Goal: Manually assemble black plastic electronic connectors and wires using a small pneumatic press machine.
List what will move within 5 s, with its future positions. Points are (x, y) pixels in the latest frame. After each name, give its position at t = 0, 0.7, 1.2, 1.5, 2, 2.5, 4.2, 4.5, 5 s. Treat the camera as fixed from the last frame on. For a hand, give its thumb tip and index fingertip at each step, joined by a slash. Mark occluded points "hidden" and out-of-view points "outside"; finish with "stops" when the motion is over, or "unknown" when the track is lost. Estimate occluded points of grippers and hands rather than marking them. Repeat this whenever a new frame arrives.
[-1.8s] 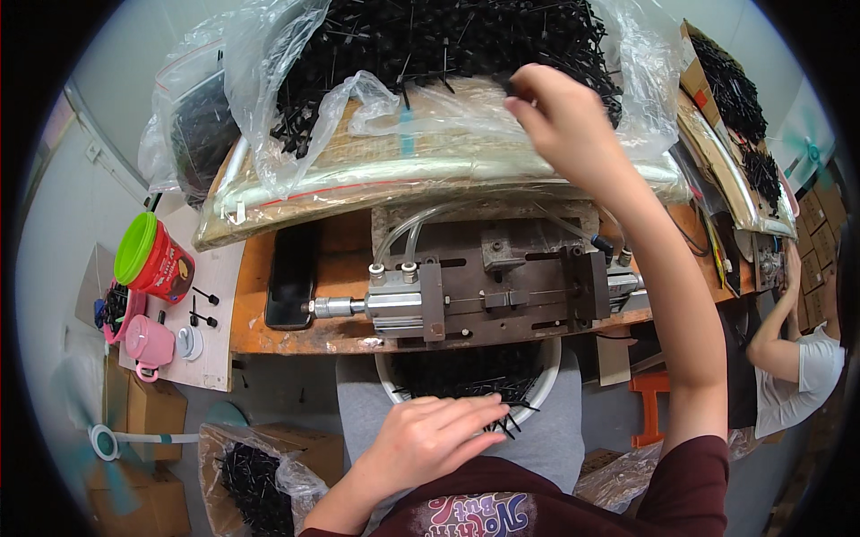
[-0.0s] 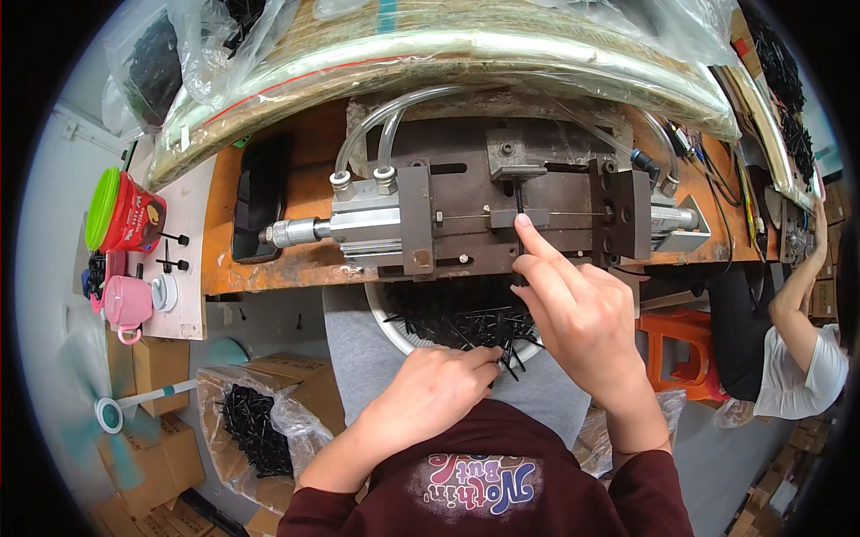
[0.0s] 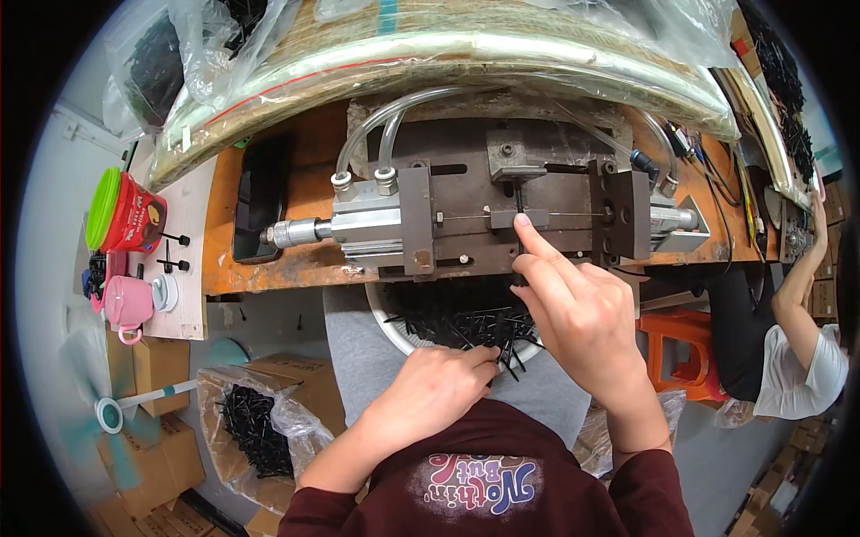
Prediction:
large clear plastic bag of black parts: (457, 7) (457, 7) (457, 7) (457, 7) (457, 7) outside outside outside outside
white basket of black parts: (457, 315) (468, 309) (472, 301) (471, 297) (464, 311) stops
black plastic stem with cap: (520, 201) (478, 300) hidden hidden hidden hidden hidden hidden hidden
left hand: (485, 393)/(489, 372) (400, 317)/(384, 290) (381, 294)/(361, 261) (383, 298)/(363, 266) (374, 337)/(376, 303) unknown
right hand: (531, 294)/(531, 276) (513, 354)/(503, 331) (485, 324)/(476, 277) (465, 284)/(475, 231) (508, 322)/(512, 291) (572, 66)/(547, 50) unknown

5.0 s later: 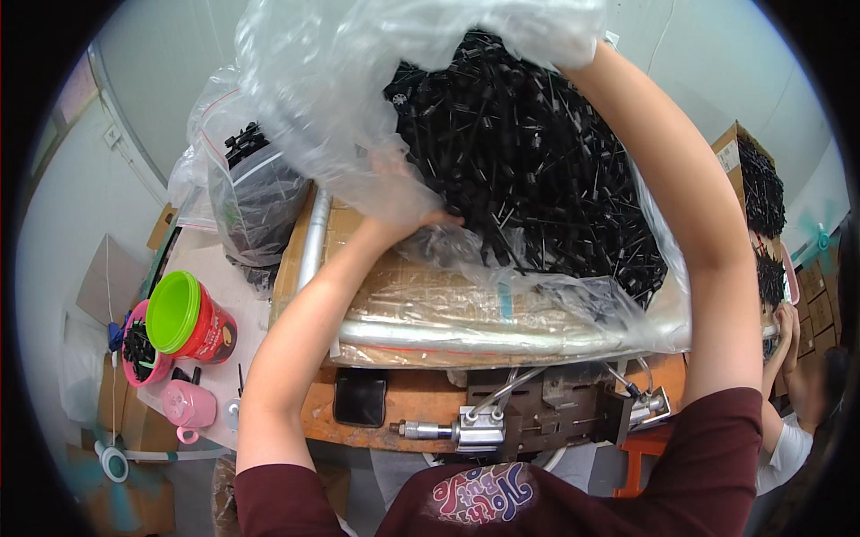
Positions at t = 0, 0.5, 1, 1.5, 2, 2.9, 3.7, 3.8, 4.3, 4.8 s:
large clear plastic bag of black parts: (504, 154) (509, 197) (537, 185) (522, 211) stops
white basket of black parts: (496, 460) (496, 460) (496, 460) (496, 460) (496, 460) (508, 457) (512, 470) stops
black plastic stem with cap: hidden hidden hidden hidden (565, 348) (540, 467) (554, 413) stops
black plastic stem with cap: hidden hidden hidden hidden hidden hidden (627, 303) (620, 305) (648, 306) (626, 408)
left hand: (445, 221)/(400, 149) (318, 242)/(315, 185) (484, 153)/(503, 111) (470, 352)/(475, 333) (541, 384)/(546, 373) (535, 494)/(541, 479) (546, 458)/(552, 447) stops
right hand: (419, 36)/(415, 19) (581, 76)/(576, 56) (585, 78)/(596, 56) (627, 346)/(622, 327) (663, 353)/(659, 342) (505, 497)/(501, 492) (634, 308)/(637, 304) (629, 308)/(632, 303) (648, 307)/(645, 288) (637, 394)/(630, 387)

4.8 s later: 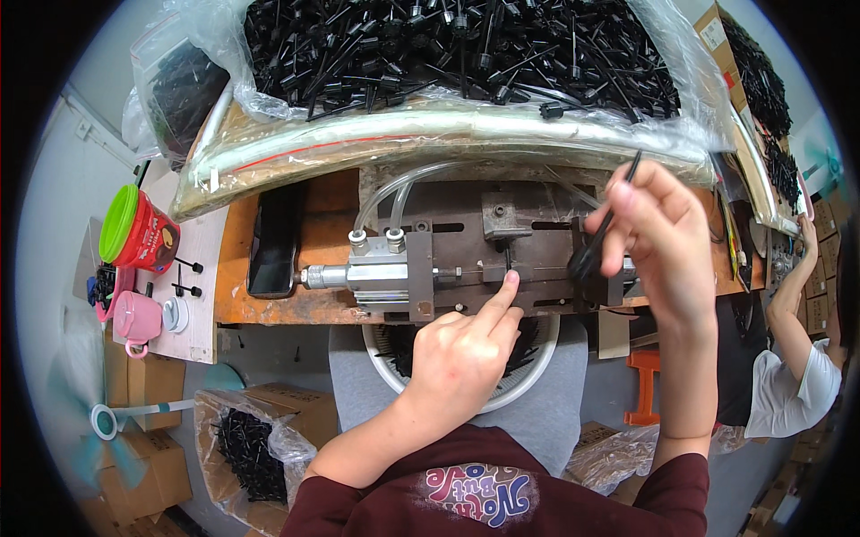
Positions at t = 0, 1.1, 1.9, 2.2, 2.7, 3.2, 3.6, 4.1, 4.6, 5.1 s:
black plastic stem with cap: (605, 222) (508, 261) hidden hidden hidden hidden hidden hidden hidden hidden
black plastic stem with cap: hidden (585, 172) (508, 260) (514, 290) hidden hidden hidden hidden hidden hidden
black plastic stem with cap: hidden hidden (520, 93) (523, 178) (509, 262) (508, 258) hidden hidden hidden hidden
black plastic stem with cap: hidden hidden hidden hidden (508, 99) (556, 137) (512, 273) (508, 259) hidden hidden
black plastic stem with cap: hidden hidden hidden hidden hidden hidden hidden (451, 126) (502, 273) (510, 259)
left hand: (510, 336)/(512, 312) (506, 341)/(511, 315) (500, 95)/(502, 84) (506, 242)/(521, 204) (504, 337)/(508, 316) (519, 337)/(521, 299) (485, 88)/(464, 52) (459, 129)/(458, 108) (494, 356)/(502, 327) (508, 338)/(510, 318)
right hand: (616, 190)/(604, 189) (579, 216)/(582, 180) (525, 337)/(516, 321) (536, 277)/(548, 250) (508, 119)/(519, 99) (544, 155)/(557, 133) (518, 343)/(519, 326) (519, 340)/(519, 320) (471, 71)/(466, 60) (528, 76)/(512, 54)

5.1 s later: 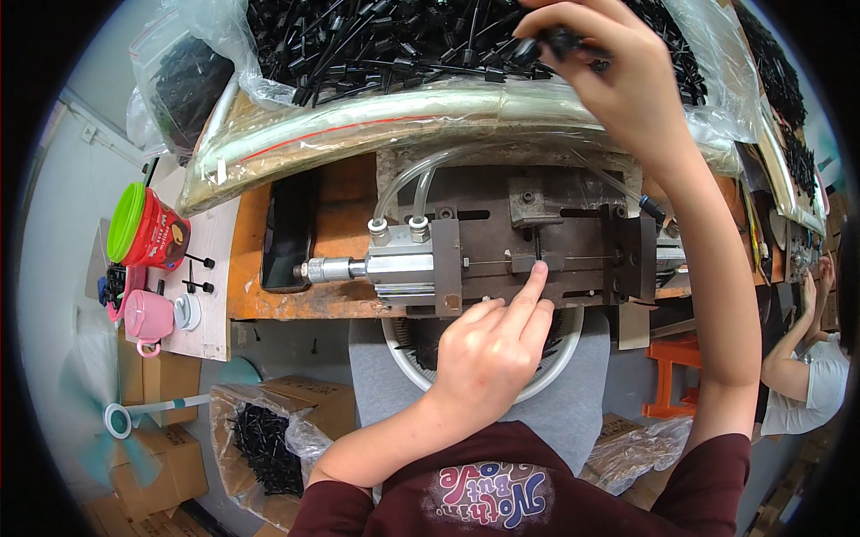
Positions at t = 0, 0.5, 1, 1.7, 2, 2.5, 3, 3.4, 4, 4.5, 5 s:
bunch of black plastic stems: (564, 47) (654, 213) (656, 270) (641, 324) (600, 308) (629, 310) (633, 318) (625, 314) (596, 293) (632, 326) (558, 283)
black plastic stem with cap: hidden hidden (560, 344) (538, 255) (540, 276) hidden hidden hidden hidden hidden hidden
black plastic stem with cap: hidden hidden hidden hidden (585, 364) (542, 252) (537, 264) (537, 252) hidden hidden hidden
black plastic stem with cap: hidden hidden hidden hidden hidden hidden hidden hidden (545, 286) (538, 255) hidden
left hand: (535, 331)/(538, 310) (546, 329)/(541, 267) (541, 414)/(548, 369) (535, 332)/(539, 308) (571, 393)/(585, 352) (542, 332)/(543, 309) (541, 344)/(542, 322) (541, 332)/(541, 307) (533, 357)/(556, 325) (520, 336)/(539, 308) (546, 372)/(555, 337)
right hand: (554, 54)/(537, 30) (639, 204)/(627, 190) (651, 256)/(629, 253) (624, 337)/(630, 293) (589, 345)/(592, 309) (619, 308)/(626, 290) (625, 321)/(635, 313) (621, 325)/(623, 316) (592, 326)/(596, 308) (610, 333)/(629, 314) (620, 223)/(619, 197)

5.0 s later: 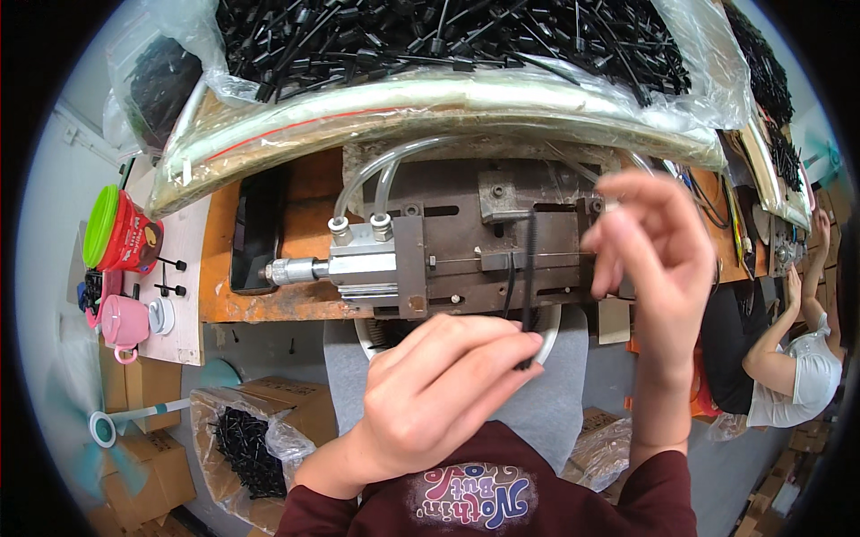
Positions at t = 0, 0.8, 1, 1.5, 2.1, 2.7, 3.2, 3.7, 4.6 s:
bunch of black plastic stems: (529, 282) (509, 246) (510, 252) hidden hidden hidden hidden hidden hidden
black plastic stem with cap: hidden (494, 52) (506, 60) (542, 137) (484, 269) (508, 244) (514, 268) hidden hidden
black plastic stem with cap: hidden hidden hidden (568, 147) (627, 313) (624, 330) (549, 276) (505, 243) hidden
black plastic stem with cap: hidden hidden hidden hidden hidden hidden hidden (463, 84) (502, 259)
left hand: (518, 374)/(526, 339) (511, 335)/(512, 312) (525, 347)/(528, 306) (484, 320)/(481, 254) (515, 341)/(510, 317) (516, 326)/(516, 305) (511, 207)/(496, 174) (495, 94)/(456, 73) (505, 347)/(507, 322)
right hand: (595, 218)/(594, 190) (506, 63)/(508, 47) (523, 67)/(510, 51) (571, 163)/(555, 126) (585, 318)/(608, 268) (590, 368)/(615, 289) (542, 336)/(552, 315) (510, 331)/(520, 311) (597, 71)/(585, 50)

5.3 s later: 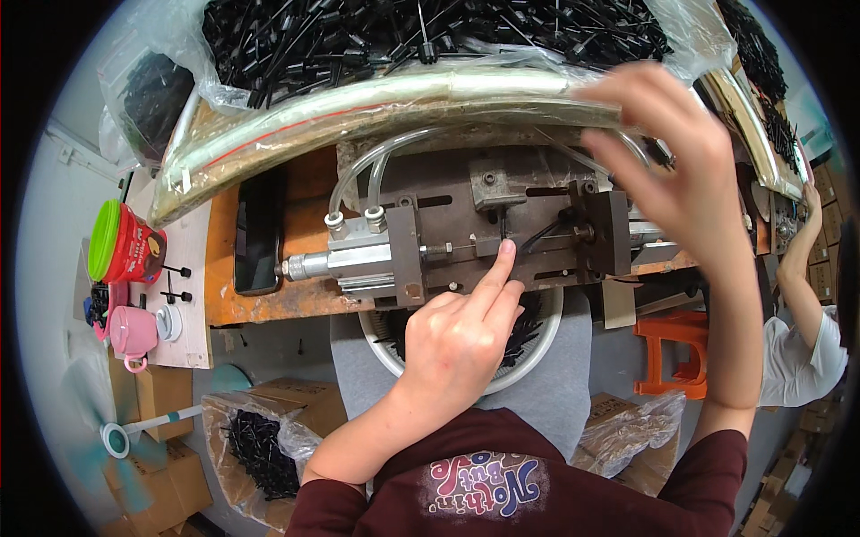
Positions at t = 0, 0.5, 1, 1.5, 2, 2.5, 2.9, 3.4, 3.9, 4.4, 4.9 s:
black plastic stem with cap: (548, 231) (543, 231) (504, 265) (506, 228) (502, 227) hidden hidden hidden hidden hidden hidden
bunch of black plastic stems: hidden hidden hidden (572, 25) outside (502, 281) (464, 303) (436, 296) (427, 302) (457, 288) (405, 299)
black plastic stem with cap: hidden hidden hidden hidden hidden hidden (595, 215) (506, 243) (504, 240) hidden hidden
black plastic stem with cap: hidden hidden hidden hidden hidden hidden hidden hidden hidden (525, 272) (504, 241)
left hand: (511, 312)/(510, 291) (521, 386)/(515, 339) (510, 349)/(509, 313) (513, 312)/(512, 291) (511, 313)/(509, 292) (520, 310)/(506, 230) (479, 310)/(489, 262) (428, 308)/(465, 299) (370, 290)/(470, 278) (458, 315)/(486, 292) (417, 310)/(452, 310)
right hand: (600, 134)/(586, 93) (547, 233)/(552, 212) (598, 72)/(597, 43) (578, 33)/(545, 1) outside (505, 259)/(509, 244) (601, 228)/(601, 190) (514, 321)/(515, 299) (514, 318)/(509, 292) (523, 337)/(528, 310) (526, 315)/(515, 290)

